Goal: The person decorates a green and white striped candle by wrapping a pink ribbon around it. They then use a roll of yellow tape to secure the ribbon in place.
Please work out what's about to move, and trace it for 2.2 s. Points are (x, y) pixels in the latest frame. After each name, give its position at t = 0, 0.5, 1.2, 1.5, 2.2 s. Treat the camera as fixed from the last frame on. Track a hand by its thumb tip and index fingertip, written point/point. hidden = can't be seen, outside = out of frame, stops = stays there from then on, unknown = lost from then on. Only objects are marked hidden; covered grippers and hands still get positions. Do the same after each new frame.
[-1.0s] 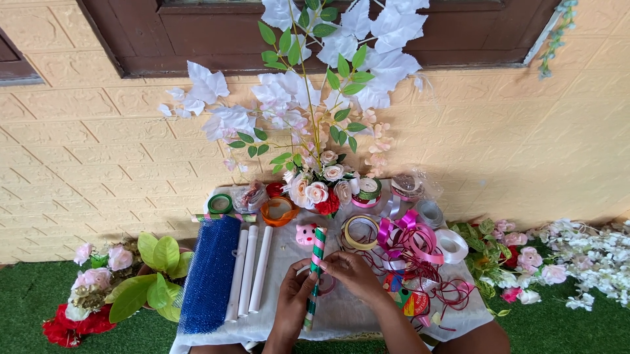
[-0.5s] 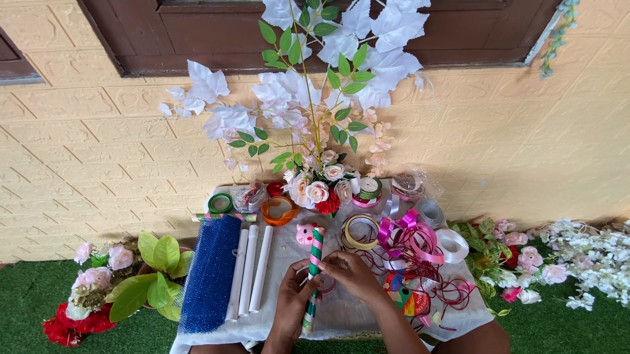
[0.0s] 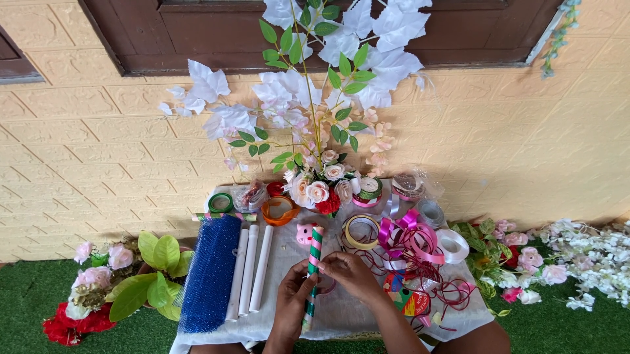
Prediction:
green and white striped candle: (312, 278) (310, 271) (289, 273) (284, 274) (282, 273)
left hand: (315, 276)/(315, 260) (312, 268)/(305, 242) (290, 271)/(285, 250) (285, 271)/(279, 249) (283, 269)/(276, 249)
right hand: (318, 266)/(319, 269) (319, 259)/(317, 259) (335, 295)/(320, 276) (326, 293)/(325, 269) (329, 289)/(333, 261)

